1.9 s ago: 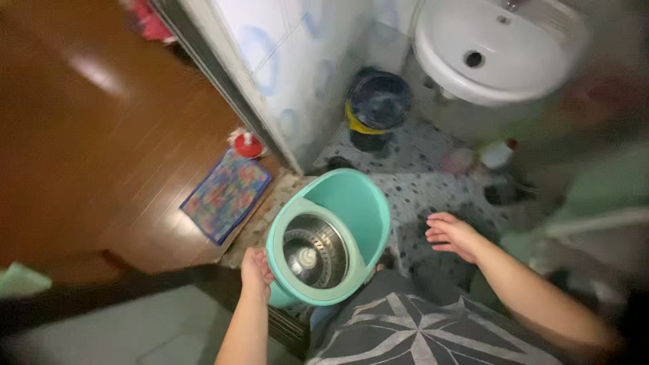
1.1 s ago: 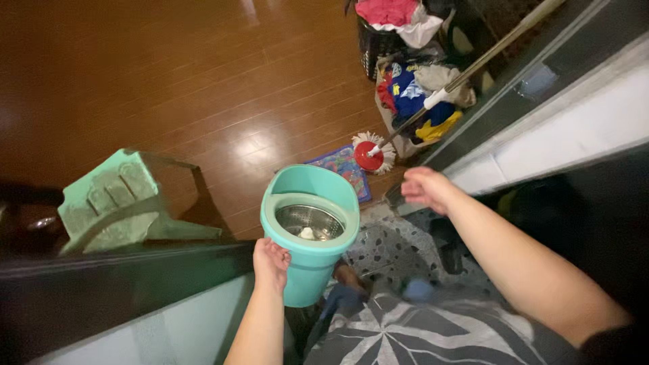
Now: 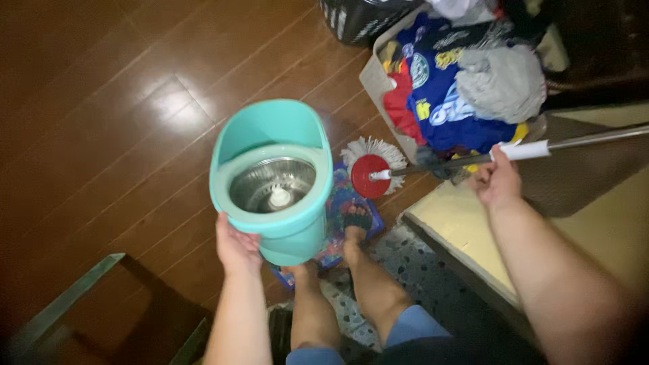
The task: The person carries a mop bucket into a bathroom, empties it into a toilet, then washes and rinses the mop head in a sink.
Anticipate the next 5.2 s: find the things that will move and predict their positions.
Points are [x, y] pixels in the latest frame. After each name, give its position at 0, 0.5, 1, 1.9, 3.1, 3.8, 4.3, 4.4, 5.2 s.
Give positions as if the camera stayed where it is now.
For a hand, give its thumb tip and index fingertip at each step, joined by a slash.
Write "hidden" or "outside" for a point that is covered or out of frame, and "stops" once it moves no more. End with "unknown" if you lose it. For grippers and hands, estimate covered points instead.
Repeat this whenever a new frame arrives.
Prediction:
teal spin mop bucket: [273, 177] [242, 158] [219, 200] stops
spin mop with red head and steel handle: [371, 175] [372, 174] [333, 184] [146, 254] [96, 275] [76, 232] outside outside [81, 303]
left hand: [220, 217]/[232, 210] [208, 214]/[202, 220] [270, 254]/[271, 237] outside unknown
right hand: [495, 148]/[497, 148] [456, 158]/[463, 153] [365, 173]/[374, 149] unknown

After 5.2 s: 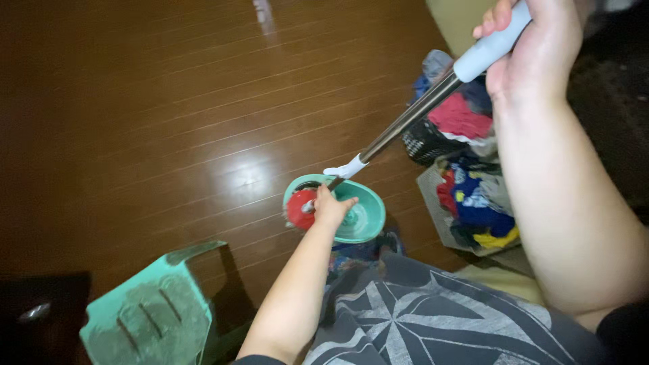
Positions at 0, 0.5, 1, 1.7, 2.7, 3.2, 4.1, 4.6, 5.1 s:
spin mop with red head and steel handle: [304, 208] [328, 215] [368, 211] [364, 213] [376, 207] [381, 199] [422, 197] [412, 179] [387, 191]
left hand: [355, 200]/[320, 181] [384, 185]/[367, 169] [393, 192]/[382, 188] [412, 163]/[405, 167] [422, 175]/[412, 179] [427, 164]/[419, 170] [457, 138]/[449, 144] [411, 175]/[401, 162] [389, 188]/[381, 192]
right hand: outside [622, 7]/[619, 10] outside outside [597, 9]/[592, 22] outside/[592, 17] outside/[580, 26] outside outside

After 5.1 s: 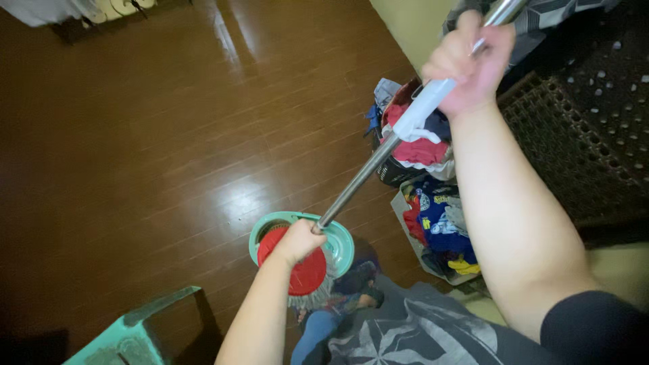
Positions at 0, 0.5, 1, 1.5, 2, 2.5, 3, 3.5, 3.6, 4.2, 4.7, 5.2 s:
spin mop with red head and steel handle: [292, 261] [288, 251] [280, 275] [293, 276] [289, 265] [305, 258] [284, 266] [242, 258] [245, 252] [259, 229] [245, 252] [253, 256]
left hand: [321, 241]/[314, 245] [325, 220]/[319, 224] [317, 249]/[310, 254] [326, 251]/[321, 256] [320, 238]/[315, 241] [329, 230]/[325, 234] [322, 246]/[313, 249] [292, 236]/[286, 237] [294, 230]/[286, 234] [307, 210]/[301, 213] [299, 231]/[294, 232] [298, 239]/[291, 241]
right hand: [494, 27]/[481, 58] [362, 110]/[370, 122] [442, 47]/[446, 78] [436, 41]/[442, 61] [424, 81]/[417, 86] [380, 158]/[369, 114] [403, 109]/[405, 119] [343, 120]/[347, 122] [360, 112]/[372, 109] [303, 172]/[309, 165] [330, 146]/[335, 136] [313, 212]/[321, 163]

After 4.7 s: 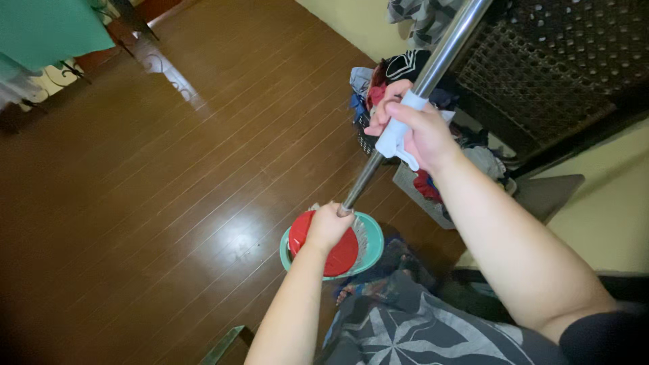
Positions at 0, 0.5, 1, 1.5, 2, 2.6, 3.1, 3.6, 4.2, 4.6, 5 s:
spin mop with red head and steel handle: [323, 243] [331, 246] [285, 218] [185, 200] [178, 148] [473, 198] [596, 225] [632, 238] outside outside outside
left hand: [351, 215]/[346, 219] [354, 222]/[348, 226] [308, 215]/[310, 205] [234, 212]/[238, 205] [200, 159]/[219, 168] [497, 225]/[494, 226] outside/[648, 232] outside outside outside outside
right hand: [392, 108]/[393, 99] [390, 175]/[376, 132] [386, 194]/[372, 183] [370, 233]/[370, 203] [345, 265]/[343, 255] [628, 288]/[624, 270] outside outside outside outside outside

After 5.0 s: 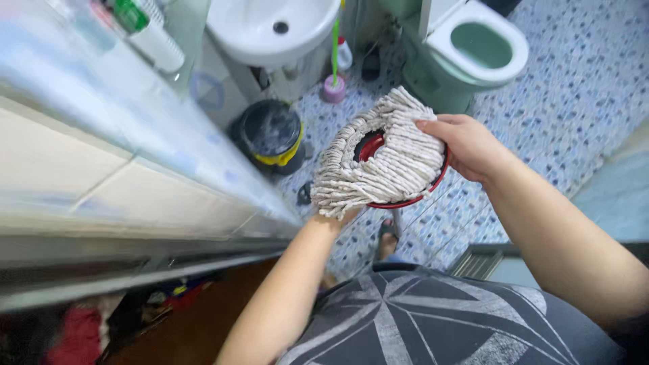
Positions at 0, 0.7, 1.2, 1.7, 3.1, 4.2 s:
spin mop with red head and steel handle: [380, 154] [338, 30] [295, 14] [295, 16] [279, 16] [286, 9]
left hand: [382, 154]/[374, 118] [309, 39]/[311, 37] [268, 30]/[279, 28] [252, 33]/[280, 30] outside outside
right hand: [422, 120]/[409, 126] outside/[366, 5] outside outside [284, 23]/[288, 45] outside

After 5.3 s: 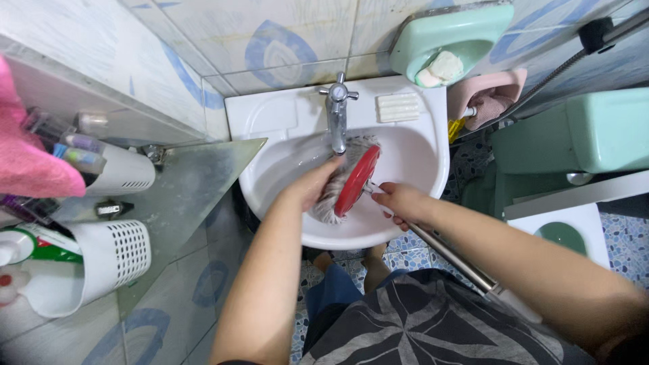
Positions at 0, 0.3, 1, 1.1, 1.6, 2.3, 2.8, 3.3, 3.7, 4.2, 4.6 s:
spin mop with red head and steel handle: [353, 181] [352, 185] [352, 191] [352, 187] [369, 185] [374, 175] [376, 185] [380, 184] [374, 175] [368, 172] [365, 179]
left hand: [341, 155]/[354, 166] [361, 148]/[368, 160] [350, 157]/[347, 155] [342, 154]/[345, 156] [363, 162]/[357, 161] [328, 160]/[333, 164] [335, 155]/[361, 162] [334, 154]/[346, 160] [326, 165]/[351, 179] [345, 145]/[357, 149] [348, 150]/[346, 159]
right hand: [373, 197]/[372, 200] [372, 204]/[370, 208] [369, 213]/[367, 220] [372, 206]/[367, 217] [387, 201]/[374, 217] [394, 191]/[371, 200] [395, 195]/[363, 201] [392, 203]/[401, 216] [420, 179]/[408, 201] [406, 188]/[396, 209] [401, 195]/[392, 219]

